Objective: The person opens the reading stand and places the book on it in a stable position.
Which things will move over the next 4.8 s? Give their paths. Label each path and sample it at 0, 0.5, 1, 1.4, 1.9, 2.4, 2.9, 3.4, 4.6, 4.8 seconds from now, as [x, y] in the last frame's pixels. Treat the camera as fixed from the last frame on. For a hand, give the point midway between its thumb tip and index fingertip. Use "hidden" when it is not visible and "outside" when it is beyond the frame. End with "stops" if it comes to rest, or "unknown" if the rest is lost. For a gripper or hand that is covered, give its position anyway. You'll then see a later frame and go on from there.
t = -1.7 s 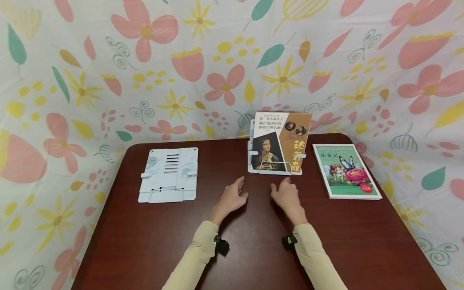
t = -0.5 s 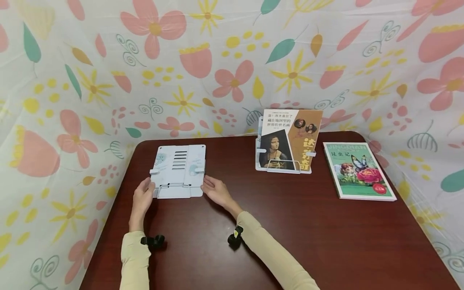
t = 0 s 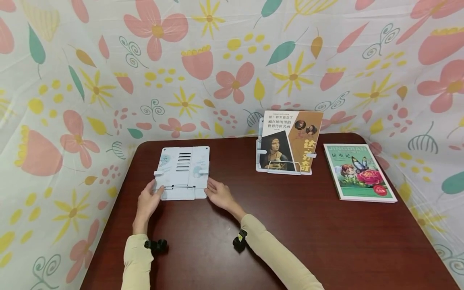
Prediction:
white folding reading stand: [182, 173] [192, 175] [206, 177] [216, 177] [226, 181] [231, 186] stops
left hand: [166, 183] [177, 186] [193, 190] [203, 191] [212, 197] [215, 201] [208, 179] [213, 176] stops
right hand: [214, 183] [224, 184] [239, 185] [248, 186] [259, 198] [264, 201] [257, 210] [257, 213] stops

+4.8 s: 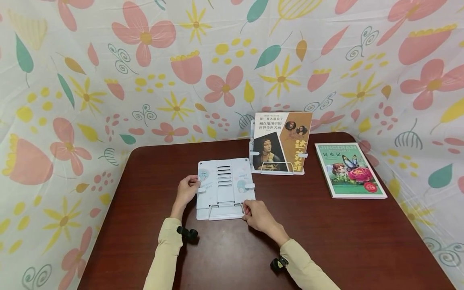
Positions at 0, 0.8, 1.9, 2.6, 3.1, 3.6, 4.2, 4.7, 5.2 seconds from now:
white folding reading stand: [225, 188] [225, 188] [226, 188] [224, 185] [223, 187] [223, 190] [224, 198] stops
left hand: [207, 179] [207, 179] [206, 178] [202, 174] [196, 172] [195, 180] [195, 196] [194, 200] [193, 195]
right hand: [253, 216] [251, 216] [265, 189] [260, 175] [263, 168] [265, 170] [269, 182] [270, 190] [268, 197]

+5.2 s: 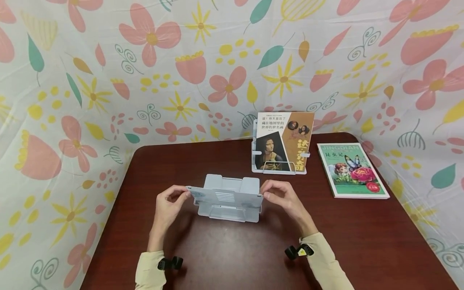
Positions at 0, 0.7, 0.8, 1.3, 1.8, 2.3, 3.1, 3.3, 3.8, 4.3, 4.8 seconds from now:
white folding reading stand: [228, 199] [228, 201] [228, 200] [228, 196] [227, 192] [226, 187] [227, 193] [228, 193] [234, 192] [237, 189] [236, 188]
left hand: [196, 193] [200, 181] [201, 179] [210, 172] [219, 172] [222, 172] [222, 171] [226, 170] [243, 168] [251, 168] [237, 160]
right hand: [270, 195] [261, 206] [259, 207] [247, 208] [233, 206] [225, 203] [253, 202] [253, 201] [256, 199] stops

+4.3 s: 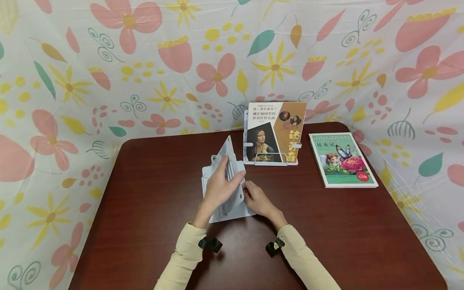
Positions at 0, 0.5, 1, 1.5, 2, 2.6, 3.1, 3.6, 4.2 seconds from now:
white folding reading stand: [228, 184] [228, 183] [226, 181] [224, 182] [218, 183] [213, 183] [211, 181] stops
left hand: [242, 163] [228, 155] [225, 146] [224, 150] [215, 152] [205, 154] [198, 157] [191, 165] [189, 172]
right hand: [250, 193] [250, 194] [237, 206] [238, 207] [239, 206] [240, 201] [245, 197] [248, 189] [251, 177]

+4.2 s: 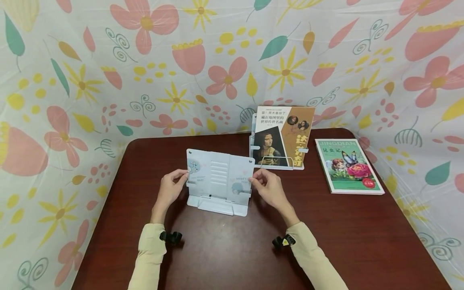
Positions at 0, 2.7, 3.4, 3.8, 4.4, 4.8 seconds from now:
green butterfly cover book: [348, 165] [333, 173] [310, 162] [283, 151] [253, 138] [233, 150]
left hand: [196, 173] [317, 165] [283, 152] [251, 149] [222, 152] [210, 167]

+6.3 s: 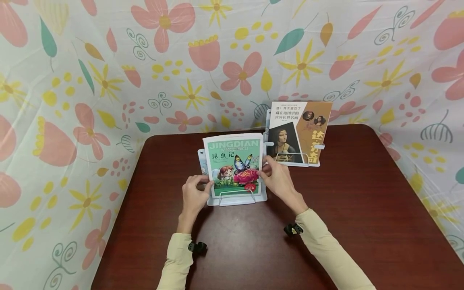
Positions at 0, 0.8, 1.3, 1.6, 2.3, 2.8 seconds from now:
white folding reading stand: [236, 199] [236, 199] [234, 191] [233, 182] [232, 168] [232, 163]
green butterfly cover book: [234, 165] [232, 165] [231, 158] [230, 150] [230, 138] [229, 132]
left hand: [219, 181] [216, 193] [219, 187] [217, 180] [217, 168] [217, 163]
right hand: [267, 169] [270, 190] [267, 183] [262, 175] [258, 165] [257, 160]

